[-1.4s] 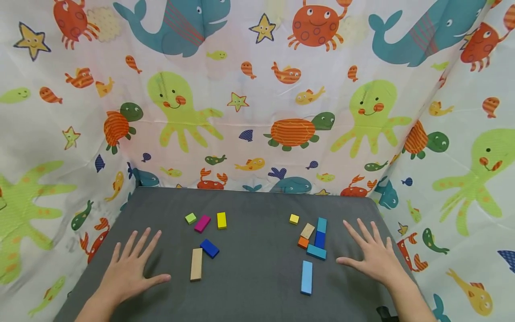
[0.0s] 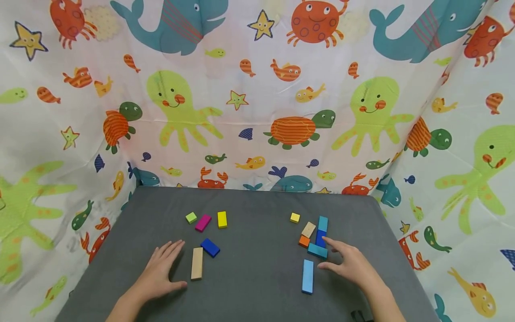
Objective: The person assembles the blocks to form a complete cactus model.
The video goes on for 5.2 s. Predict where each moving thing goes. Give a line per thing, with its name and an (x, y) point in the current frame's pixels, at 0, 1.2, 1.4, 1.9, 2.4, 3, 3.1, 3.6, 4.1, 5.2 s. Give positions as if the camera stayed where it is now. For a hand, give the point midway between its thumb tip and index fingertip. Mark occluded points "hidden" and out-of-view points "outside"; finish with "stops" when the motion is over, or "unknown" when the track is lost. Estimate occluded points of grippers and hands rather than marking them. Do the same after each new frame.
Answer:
long natural wood block: (197, 263) (197, 263) (197, 262) (197, 263) (206, 262) (229, 268) (232, 268) (245, 272) (258, 281) (262, 284)
left hand: (190, 260) (200, 261) (200, 262) (203, 262) (211, 260) (233, 266) (235, 267) (250, 271) (263, 279) (267, 283)
right hand: (321, 250) (306, 270) (305, 272) (306, 274) (306, 274) (305, 274) (305, 274) (305, 275) (305, 275) (302, 268)

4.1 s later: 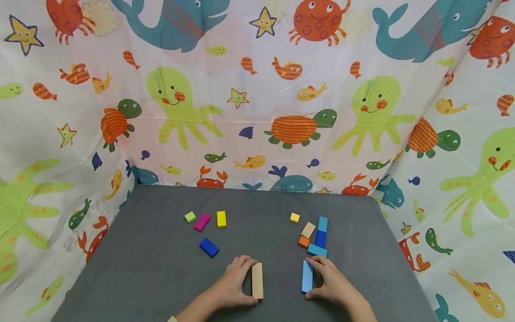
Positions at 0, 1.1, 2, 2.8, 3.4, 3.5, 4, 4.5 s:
long light blue block: (307, 276) (304, 270) (289, 254) (275, 249) (267, 250) stops
right hand: (305, 275) (302, 268) (289, 251) (275, 246) (267, 247) (267, 247) (264, 248) (263, 249)

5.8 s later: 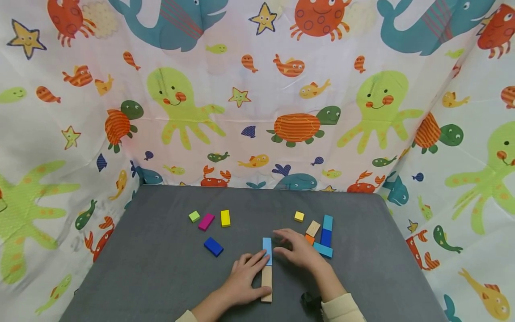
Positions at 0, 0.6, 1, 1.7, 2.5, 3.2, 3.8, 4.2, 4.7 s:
small orange cube: (310, 240) (310, 240) (310, 240) (307, 240) (302, 238) (289, 233) (277, 229) (272, 229) (267, 231)
right hand: (276, 239) (292, 236) (304, 237) (306, 241) (300, 237) (287, 232) (276, 228) (272, 227) (267, 229)

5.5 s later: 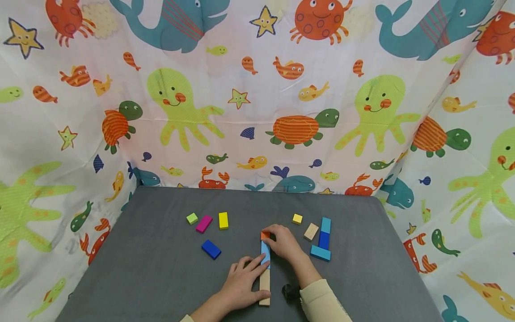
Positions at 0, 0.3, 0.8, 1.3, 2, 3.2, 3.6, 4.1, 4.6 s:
right hand: (264, 234) (264, 232) (268, 232) (277, 234) (298, 239) (319, 249) (319, 250) (319, 248) (313, 245)

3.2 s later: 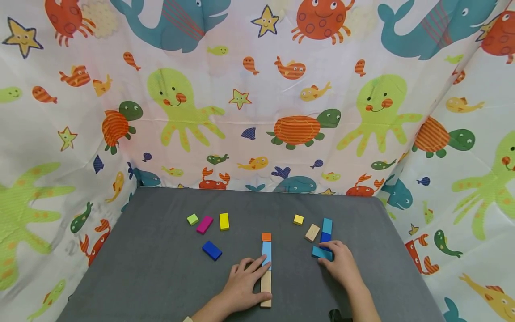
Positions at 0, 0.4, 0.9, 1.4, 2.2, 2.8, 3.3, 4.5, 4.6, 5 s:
teal rectangular block: (322, 253) (322, 252) (322, 252) (316, 250) (291, 249) (284, 250) stops
right hand: (320, 250) (321, 251) (320, 249) (315, 246) (290, 247) (282, 248) (279, 249) (305, 237) (308, 237) (318, 237)

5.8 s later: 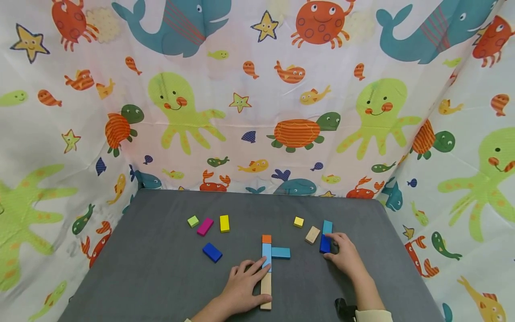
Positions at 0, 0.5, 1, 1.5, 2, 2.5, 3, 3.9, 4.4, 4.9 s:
dark blue rectangular block: (325, 244) (325, 244) (325, 249) (325, 248) (318, 240) (305, 239) (296, 236) (288, 238) stops
right hand: (325, 242) (325, 243) (326, 247) (325, 245) (317, 238) (305, 238) (296, 234) (289, 237) (288, 238) (286, 242)

